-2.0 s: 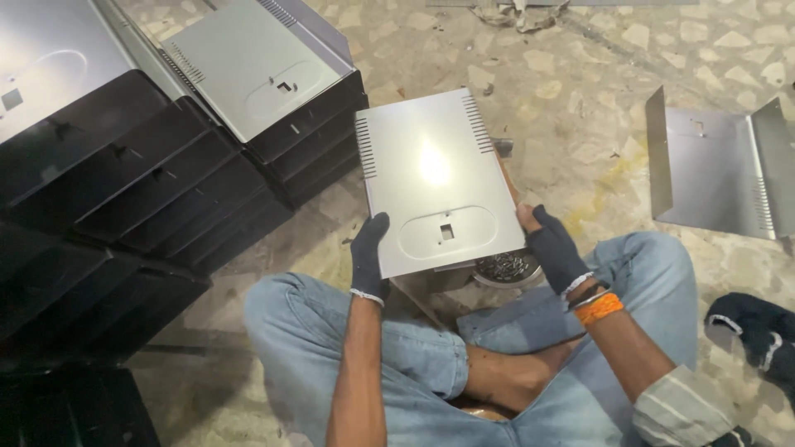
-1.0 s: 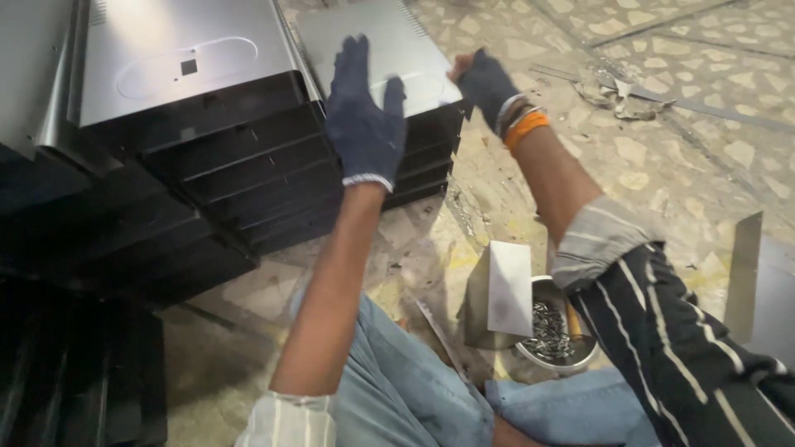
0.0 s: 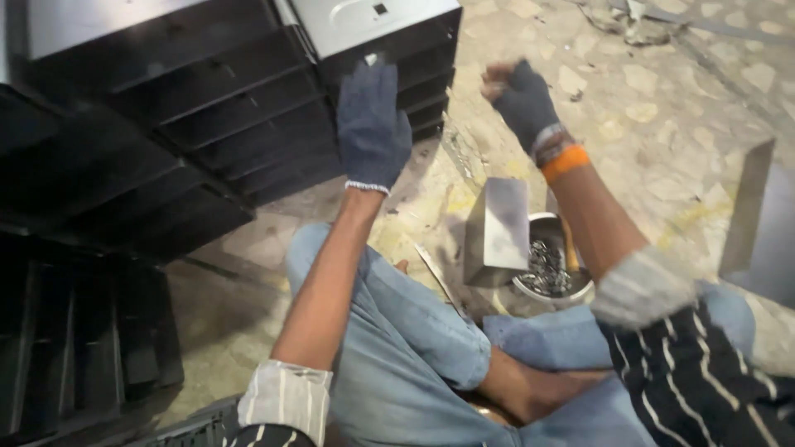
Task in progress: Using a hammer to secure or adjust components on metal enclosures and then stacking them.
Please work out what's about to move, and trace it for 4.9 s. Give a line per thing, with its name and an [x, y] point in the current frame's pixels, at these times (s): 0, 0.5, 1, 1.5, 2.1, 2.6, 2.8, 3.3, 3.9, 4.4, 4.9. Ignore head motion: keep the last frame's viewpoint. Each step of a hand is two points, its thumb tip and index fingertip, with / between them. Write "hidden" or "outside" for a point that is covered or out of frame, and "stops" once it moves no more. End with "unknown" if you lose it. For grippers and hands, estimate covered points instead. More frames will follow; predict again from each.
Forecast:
left hand: [403, 115]/[389, 63] [470, 242]/[479, 214] [489, 259]/[486, 228] [481, 259]/[481, 230] [475, 243]/[478, 218] stops
right hand: [486, 87]/[489, 72] [528, 257]/[538, 254] [534, 290]/[545, 277] [535, 285]/[539, 283] [549, 259]/[565, 263] [513, 281]/[515, 274] [511, 288]/[515, 284] [512, 294]/[504, 282] [562, 277]/[567, 277] [531, 255]/[529, 245] [529, 255]/[532, 252]

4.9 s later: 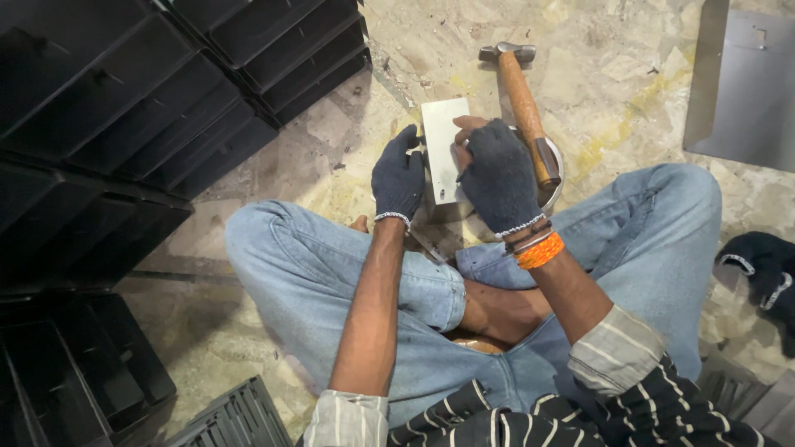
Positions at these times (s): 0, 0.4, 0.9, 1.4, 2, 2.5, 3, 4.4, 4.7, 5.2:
vented silver metal enclosure cover: [748, 87] [748, 87] [748, 87] outside outside outside outside [444, 95] [443, 102] [444, 103]
left hand: [416, 153]/[411, 127] [415, 150]/[412, 124] [435, 88]/[429, 57] [656, 115]/[661, 78] [636, 126]/[637, 93] [638, 100]/[671, 14] [574, 93]/[546, 29] [380, 154]/[383, 137] stops
right hand: [459, 150]/[460, 146] [465, 154]/[466, 140] [599, 125]/[595, 124] [680, 118]/[713, 113] [751, 84]/[755, 89] outside outside [527, 174]/[524, 139] [524, 176]/[521, 141] [527, 172]/[524, 146]

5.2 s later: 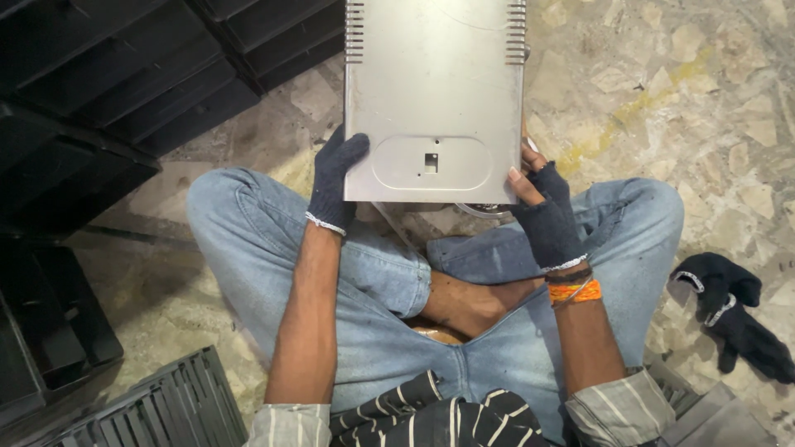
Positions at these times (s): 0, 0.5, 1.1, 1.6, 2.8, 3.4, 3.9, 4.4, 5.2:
vented silver metal enclosure cover: [434, 89] [435, 85] [436, 83] [435, 85] [434, 82] [434, 72] [427, 76] stops
wooden-handled hammer: [526, 116] [526, 116] [526, 116] [526, 116] [526, 116] [528, 82] [568, 177] [496, 220] [619, 203]
right hand: [513, 174]/[512, 146] [530, 164]/[518, 146] [530, 167]/[522, 157] [528, 171]/[524, 161] [541, 158]/[536, 159] [525, 104]/[542, 93] [526, 169]/[552, 155] [468, 199]/[504, 201] [472, 190]/[497, 189]

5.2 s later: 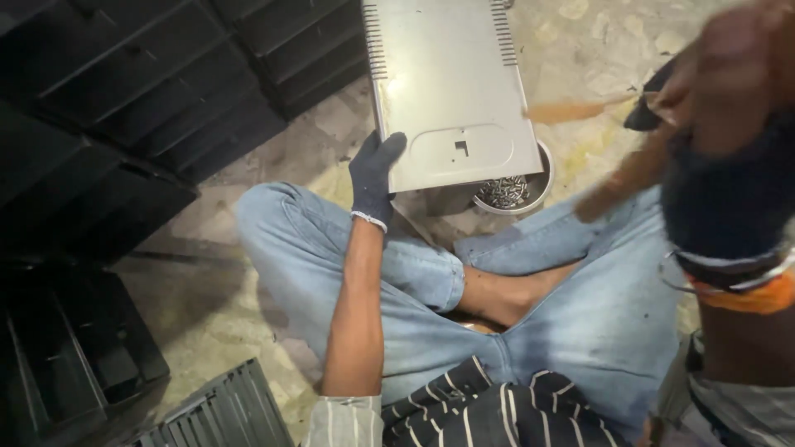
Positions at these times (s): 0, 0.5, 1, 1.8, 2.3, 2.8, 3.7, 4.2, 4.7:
vented silver metal enclosure cover: [447, 84] [447, 83] [450, 94] [455, 87] [453, 90] [455, 83] [464, 66] [454, 79] [459, 80]
wooden-handled hammer: [658, 155] [543, 207] [739, 66] [540, 184] [595, 93] [594, 39] stops
right hand: [510, 171]/[531, 170] [494, 201]/[526, 191] [613, 111]/[622, 91] [508, 185]/[541, 178] [556, 89]/[564, 90] [544, 114]/[550, 110] [570, 125]/[554, 114] [471, 166]/[475, 128] [478, 175]/[482, 131]

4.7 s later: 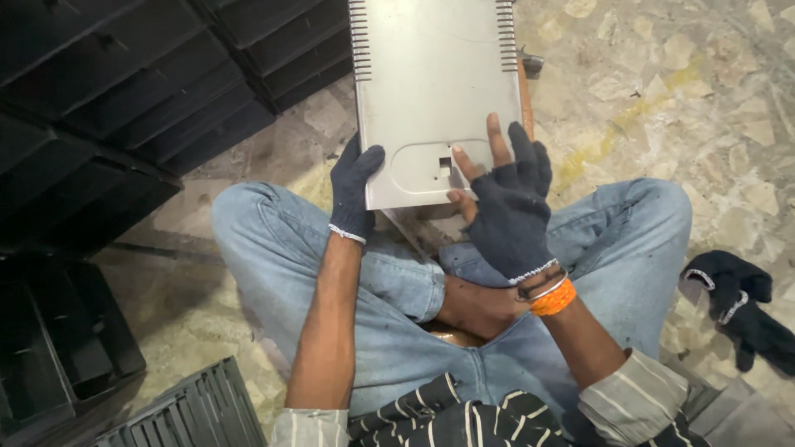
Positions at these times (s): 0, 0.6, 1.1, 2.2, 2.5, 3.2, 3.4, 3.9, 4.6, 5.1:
vented silver metal enclosure cover: [439, 93] [438, 92] [428, 70] outside outside outside stops
left hand: [376, 152]/[375, 127] [376, 150]/[375, 127] [357, 147]/[358, 114] [353, 3]/outside [299, 64]/[305, 63] [222, 107]/[220, 97] [109, 169]/[106, 154] outside outside [126, 299]/[114, 287]
right hand: [446, 198]/[450, 155] [480, 184]/[491, 173] [515, 137]/[521, 116] outside outside [244, 58]/[237, 38] [174, 146]/[185, 139] outside outside [139, 313]/[142, 296]

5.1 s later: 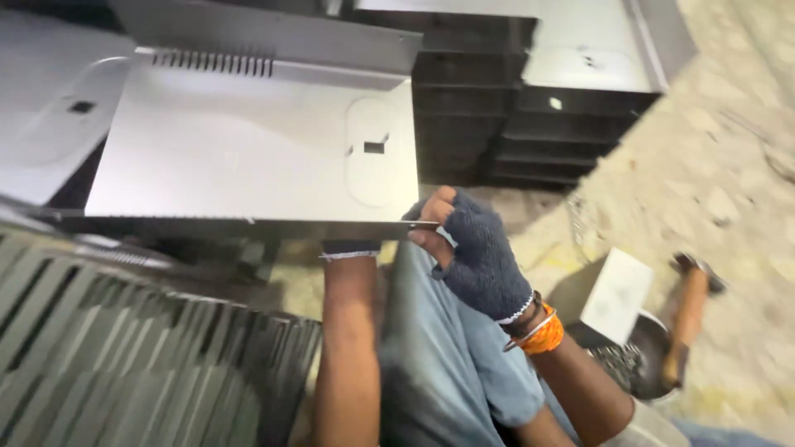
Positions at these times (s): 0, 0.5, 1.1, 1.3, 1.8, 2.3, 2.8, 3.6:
vented silver metal enclosure cover: [261, 137] [397, 207] [415, 206] [430, 216] [696, 167] [696, 35] [621, 16] [611, 45]
left hand: [324, 221]/[325, 208] [387, 258]/[396, 250] [408, 205]/[419, 205] [407, 202]/[419, 203] [595, 230]/[578, 179] [631, 56]/[603, 14] [601, 103]/[611, 56] [622, 207]/[640, 165]
right hand: [411, 236]/[427, 228] [523, 286]/[513, 258] [538, 268]/[541, 238] [587, 289]/[616, 246] [737, 252]/[747, 222] [721, 98]/[756, 55] [683, 47]/[678, 39] [670, 146]/[671, 139]

